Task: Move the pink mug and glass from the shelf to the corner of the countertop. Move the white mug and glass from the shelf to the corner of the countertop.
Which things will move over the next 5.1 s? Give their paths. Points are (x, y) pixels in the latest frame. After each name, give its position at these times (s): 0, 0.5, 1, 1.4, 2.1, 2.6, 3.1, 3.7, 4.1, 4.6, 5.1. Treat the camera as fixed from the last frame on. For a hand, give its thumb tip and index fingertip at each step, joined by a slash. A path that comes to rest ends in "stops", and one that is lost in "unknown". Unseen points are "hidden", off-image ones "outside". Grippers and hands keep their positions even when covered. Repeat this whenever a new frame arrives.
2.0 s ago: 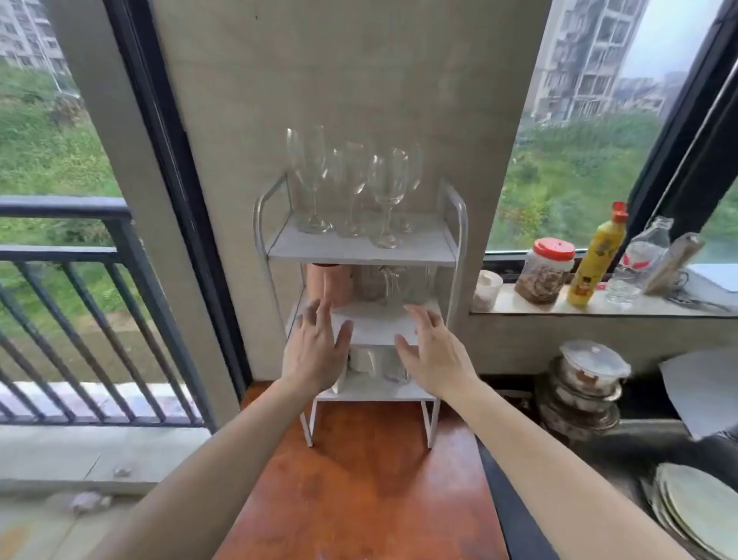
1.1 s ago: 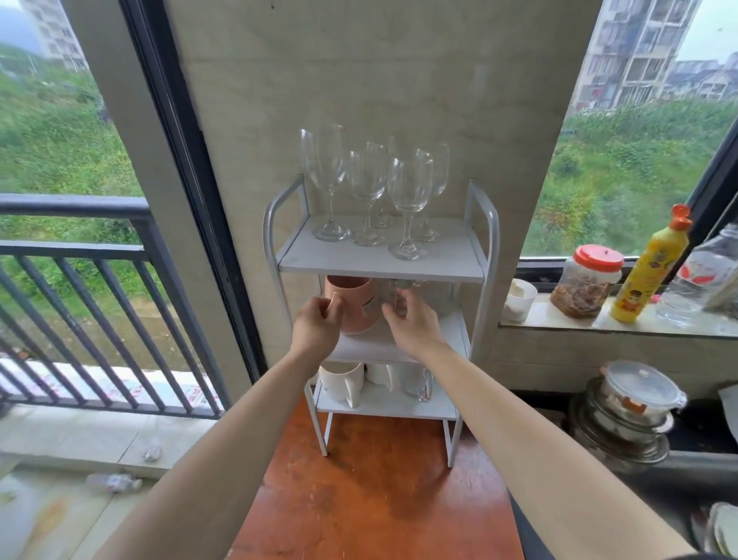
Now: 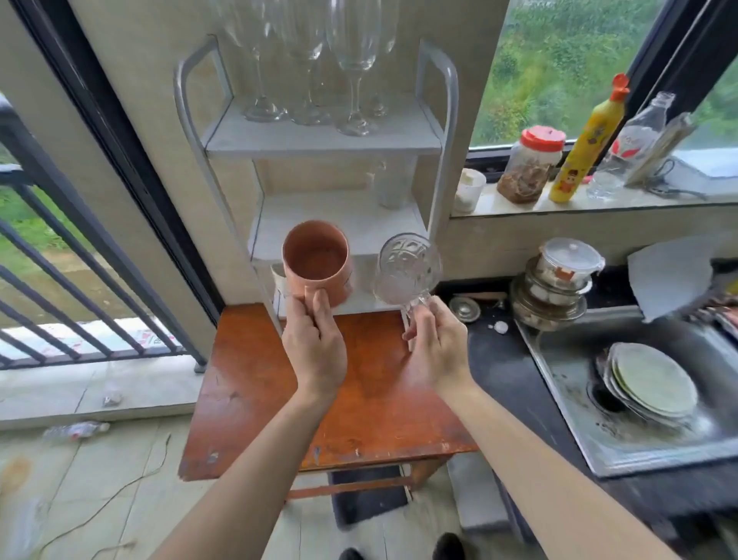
pink ceramic mug: (317, 263) (629, 355) outside hidden hidden hidden hidden hidden hidden hidden hidden
patterned glass mug: (407, 270) outside hidden hidden hidden hidden hidden hidden hidden hidden hidden
left hand: (315, 293)/(322, 311) (593, 367)/(580, 390) outside unknown
right hand: (419, 303)/(411, 326) outside/(713, 472) unknown

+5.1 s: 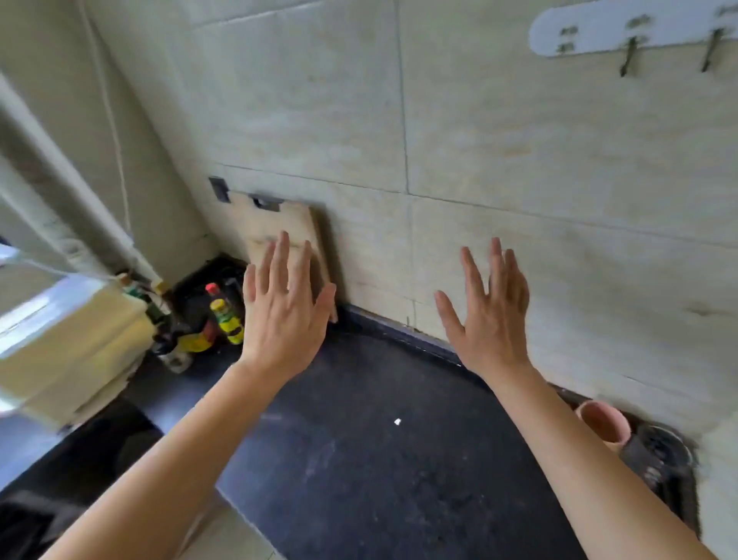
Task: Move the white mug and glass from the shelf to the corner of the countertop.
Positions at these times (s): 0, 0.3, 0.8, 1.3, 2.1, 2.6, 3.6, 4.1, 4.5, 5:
left hand: (327, 285)/(302, 247) (10, 395)/outside unknown
right hand: (442, 293)/(466, 250) (183, 337)/(199, 272) outside unknown

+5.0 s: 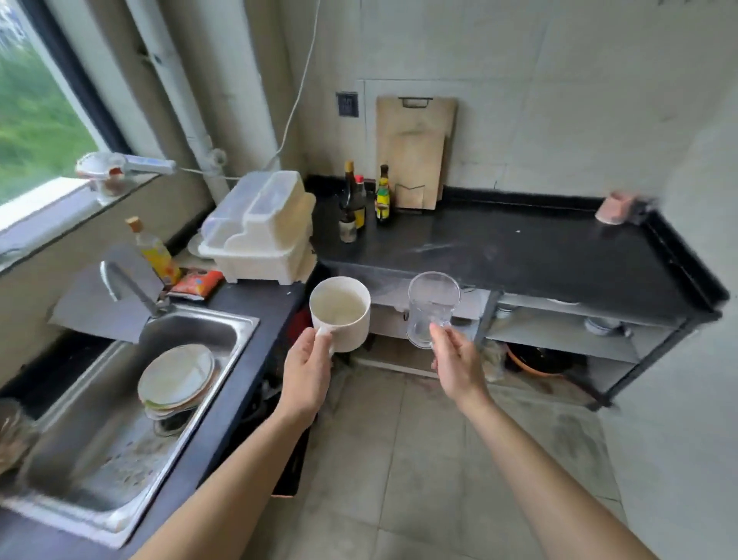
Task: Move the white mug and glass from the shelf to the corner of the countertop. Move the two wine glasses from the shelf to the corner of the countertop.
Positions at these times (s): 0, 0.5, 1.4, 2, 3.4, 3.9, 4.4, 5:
white ceramic mug: (340, 313) (466, 221) (586, 189) (572, 201) (560, 214) (560, 214) hidden hidden
smooth curved glass mug: (431, 308) (535, 222) (658, 180) (622, 189) (618, 145) hidden hidden hidden
left hand: (329, 330)/(329, 354) (459, 225)/(464, 234) (585, 183)/(584, 190) (577, 193)/(579, 199) (580, 105)/(569, 103) (528, 83)/(510, 63) (433, 141)/(395, 113) (17, 557)/outside
right hand: (434, 323)/(441, 351) (535, 241)/(533, 260) (651, 195)/(643, 212) (620, 202)/(617, 213) (622, 104)/(629, 100) (566, 70)/(578, 42) (439, 113)/(432, 64) (101, 362)/(13, 261)

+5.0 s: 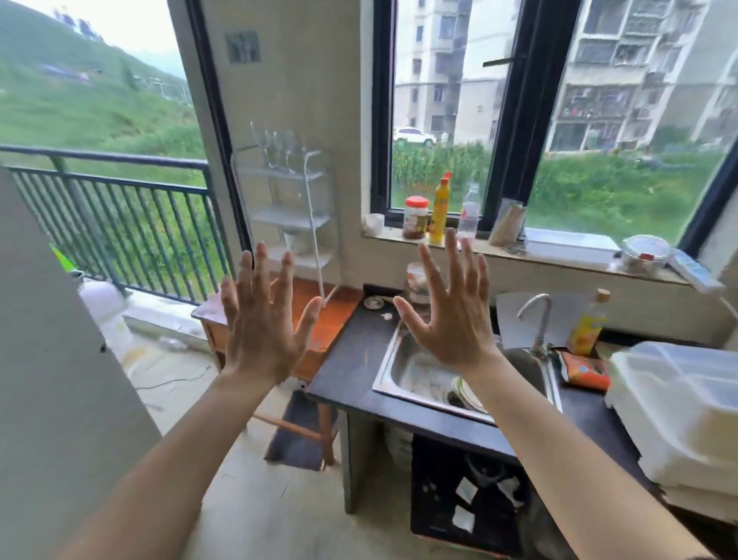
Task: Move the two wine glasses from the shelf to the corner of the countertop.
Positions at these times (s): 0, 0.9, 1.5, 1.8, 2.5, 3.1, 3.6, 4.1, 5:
slim wine glass: hidden (277, 149) (277, 149) (277, 149) (251, 134) (304, 196) (413, 217) (676, 380) hidden
slim wine glass: hidden (288, 151) (288, 151) (288, 151) (290, 135) (347, 197) (461, 237) outside hidden
left hand: (314, 299)/(285, 254) (257, 170)/(241, 156) (267, 143)/(260, 125) (274, 146)/(270, 130) (256, 129)/(240, 117) (304, 186)/(301, 176) (412, 208)/(419, 192) (701, 390)/(725, 349) unknown
right hand: (398, 296)/(427, 240) (303, 170)/(314, 145) (287, 143)/(298, 125) (278, 143)/(288, 130) (275, 126)/(290, 115) (332, 186)/(348, 175) (441, 230)/(474, 209) outside unknown

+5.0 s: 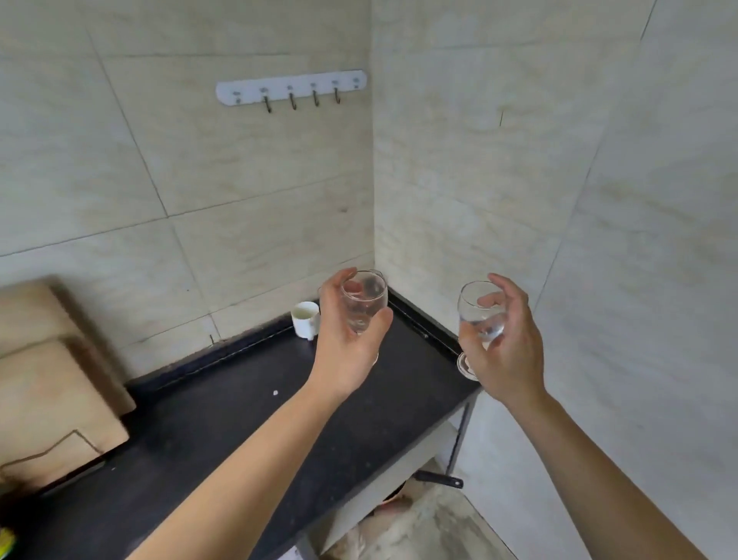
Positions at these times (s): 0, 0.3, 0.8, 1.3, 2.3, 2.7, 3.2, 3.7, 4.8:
slim wine glass: (363, 307) (389, 254) (356, 242) (361, 282) (372, 298) (372, 301) (372, 301) (372, 301) hidden
slim wine glass: (481, 320) (466, 248) (415, 235) (400, 268) (391, 290) (391, 292) (391, 292) hidden hidden
left hand: (385, 309)/(357, 272) (406, 247)/(382, 227) (371, 234)/(346, 222) (372, 280)/(356, 270) (380, 299)/(366, 288) (365, 272)/(350, 263) (277, 144)/(253, 125) (220, 148)/(174, 116) unknown
right hand: (462, 324)/(487, 276) (453, 255)/(467, 220) (405, 237)/(413, 215) (392, 275)/(397, 256) (388, 297)/(394, 282) (394, 275)/(391, 258) (331, 136)/(334, 111) (266, 122)/(264, 84) unknown

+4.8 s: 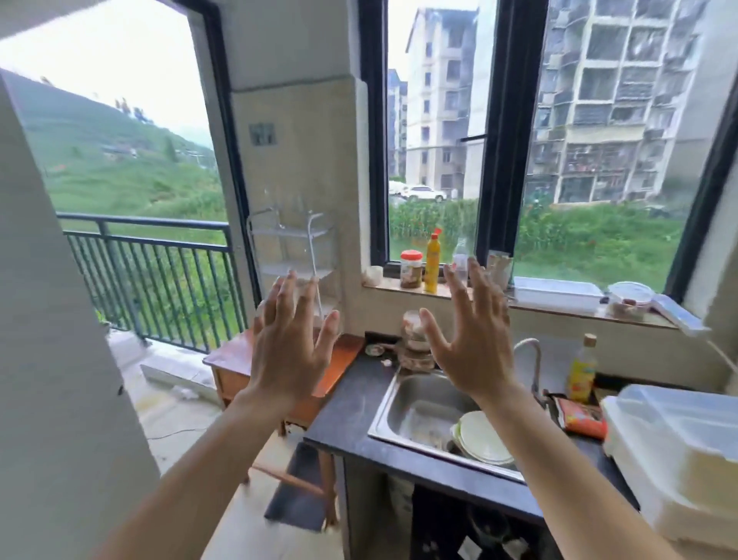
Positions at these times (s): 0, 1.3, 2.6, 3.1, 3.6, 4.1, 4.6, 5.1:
large wine glass: hidden (266, 196) (244, 219) (294, 278) (383, 309) (602, 508) hidden hidden
round wine glass: hidden (294, 202) (286, 212) (337, 286) (433, 339) outside hidden hidden
left hand: (333, 314)/(312, 282) (272, 213)/(260, 201) (247, 209)/(241, 207) (303, 278)/(301, 271) (394, 315)/(400, 298) (636, 540)/(670, 492) unknown
right hand: (423, 312)/(448, 267) (301, 210)/(313, 194) (272, 208)/(292, 197) (322, 281)/(340, 274) (415, 327)/(435, 316) outside unknown

